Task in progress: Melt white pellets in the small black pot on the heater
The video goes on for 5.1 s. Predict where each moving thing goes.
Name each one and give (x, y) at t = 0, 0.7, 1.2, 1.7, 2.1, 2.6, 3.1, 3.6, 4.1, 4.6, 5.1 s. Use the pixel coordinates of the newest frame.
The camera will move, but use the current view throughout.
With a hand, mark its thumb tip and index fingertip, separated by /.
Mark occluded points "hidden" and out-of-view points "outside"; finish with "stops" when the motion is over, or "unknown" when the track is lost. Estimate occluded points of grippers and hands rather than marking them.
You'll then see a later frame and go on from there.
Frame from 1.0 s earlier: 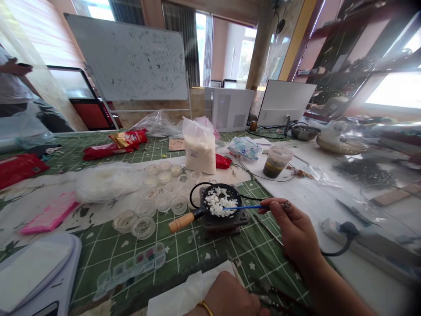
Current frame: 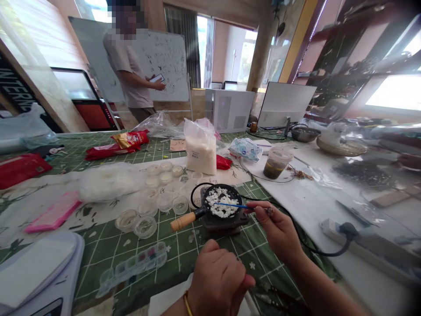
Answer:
thin blue stirring stick: (237, 206) (239, 203) (232, 208) (243, 209) (241, 208) (241, 209) (245, 204) (248, 204) (240, 200) (250, 198) (229, 198)
left hand: (251, 281)/(241, 291) (187, 222)/(183, 218) (188, 221)/(185, 227) (189, 222)/(186, 225) (187, 222)/(181, 232) (187, 223)/(180, 232) (180, 205)/(168, 198) (188, 223)/(181, 221) (185, 225)/(179, 225) (185, 224)/(177, 235) (182, 227)/(175, 236)
right hand: (258, 207)/(249, 205) (258, 209)/(247, 204) (257, 215)/(247, 210) (267, 205)/(258, 205) (264, 205)/(257, 204) (264, 207)/(255, 206) (269, 205)/(260, 202) (271, 208)/(263, 206) (262, 204)/(255, 200) (268, 200)/(261, 198) (251, 206)/(243, 200)

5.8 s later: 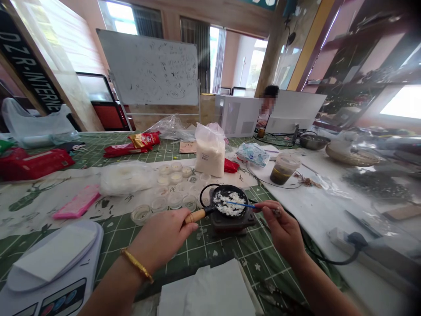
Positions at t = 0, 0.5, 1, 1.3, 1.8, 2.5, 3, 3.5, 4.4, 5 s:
thin blue stirring stick: (242, 205) (249, 210) (259, 200) (256, 201) (250, 215) (240, 200) (235, 202) (243, 204) (255, 205) (260, 201)
left hand: (194, 220)/(188, 229) (197, 217)/(194, 223) (196, 219)/(195, 217) (196, 218)/(195, 217) (200, 215)/(200, 216) (200, 215)/(201, 217) (200, 217)/(199, 219) (194, 215)/(195, 218) (195, 217)/(195, 214) (196, 217)/(196, 215)
right hand: (266, 210)/(258, 208) (271, 210)/(262, 210) (274, 206)/(267, 201) (275, 213)/(268, 206) (257, 217)/(254, 220) (251, 200)/(245, 199) (246, 212)/(239, 206) (259, 213)/(250, 207) (273, 205)/(265, 203) (278, 203)/(272, 200)

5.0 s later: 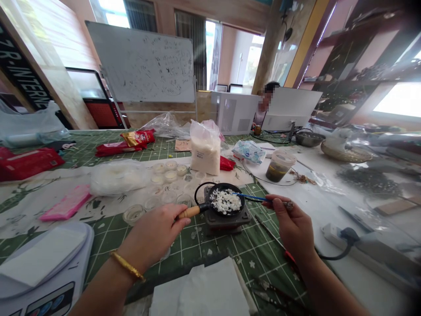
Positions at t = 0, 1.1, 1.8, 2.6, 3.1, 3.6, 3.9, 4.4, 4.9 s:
thin blue stirring stick: (254, 198) (247, 205) (234, 201) (254, 201) (245, 214) (251, 206) (254, 206) (250, 203) (238, 203)
left hand: (188, 216)/(189, 214) (189, 217)/(189, 209) (192, 217)/(194, 207) (191, 217)/(194, 206) (189, 215)/(194, 206) stops
right hand: (272, 201)/(266, 197) (265, 207)/(256, 205) (253, 210)/(245, 204) (268, 215)/(261, 208) (263, 226)/(254, 217) (270, 202)/(261, 202) (275, 200)/(266, 200) (268, 204)/(259, 202) (259, 207)/(251, 203)

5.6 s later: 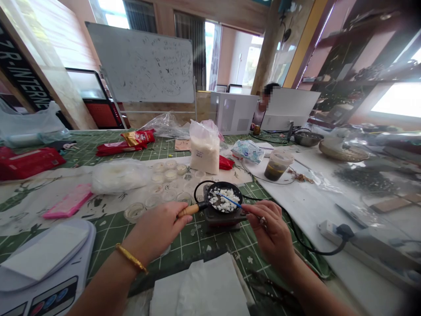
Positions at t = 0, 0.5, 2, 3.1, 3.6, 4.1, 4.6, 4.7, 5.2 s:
thin blue stirring stick: (234, 203) (233, 209) (234, 208) (232, 209) (243, 203) (240, 210) (240, 201) (237, 203) (240, 205)
right hand: (249, 219)/(239, 209) (252, 222)/(243, 214) (256, 217)/(246, 210) (256, 218)/(247, 213) (264, 217)/(256, 210) (262, 217)/(253, 213) (262, 205)/(254, 201) stops

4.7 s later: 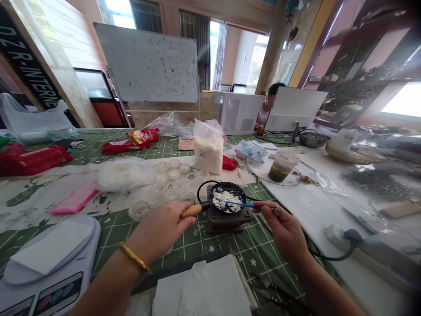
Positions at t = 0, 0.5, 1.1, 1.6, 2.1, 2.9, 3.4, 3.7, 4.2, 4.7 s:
thin blue stirring stick: (241, 205) (245, 206) (257, 207) (260, 200) (245, 203) (259, 199) (254, 203) (255, 202) (257, 201) (242, 209)
right hand: (265, 208)/(257, 204) (266, 209)/(257, 205) (277, 201)/(269, 201) (280, 199)/(271, 198) (268, 202)/(260, 201) (279, 204)/(270, 199) (275, 202)/(267, 201) (277, 201)/(268, 200) (274, 197)/(267, 199) (248, 206)/(246, 211)

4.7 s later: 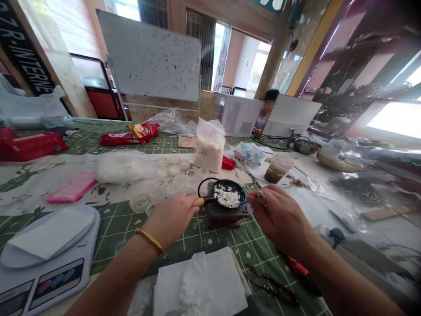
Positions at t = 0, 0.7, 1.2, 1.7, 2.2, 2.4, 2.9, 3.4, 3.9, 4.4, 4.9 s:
thin blue stirring stick: (244, 202) (221, 189) (230, 186) (222, 188) (217, 170) (235, 169) (252, 184) (240, 190) (256, 188) (254, 198) (251, 199)
right hand: (249, 199)/(247, 205) (227, 194)/(230, 208) (231, 180)/(232, 189) (225, 168)/(229, 180) (219, 150)/(220, 161) (236, 151)/(236, 160) (262, 170)/(260, 177) (256, 183)/(252, 188) (267, 190)/(261, 189) (270, 200)/(264, 197) (271, 201)/(264, 199)

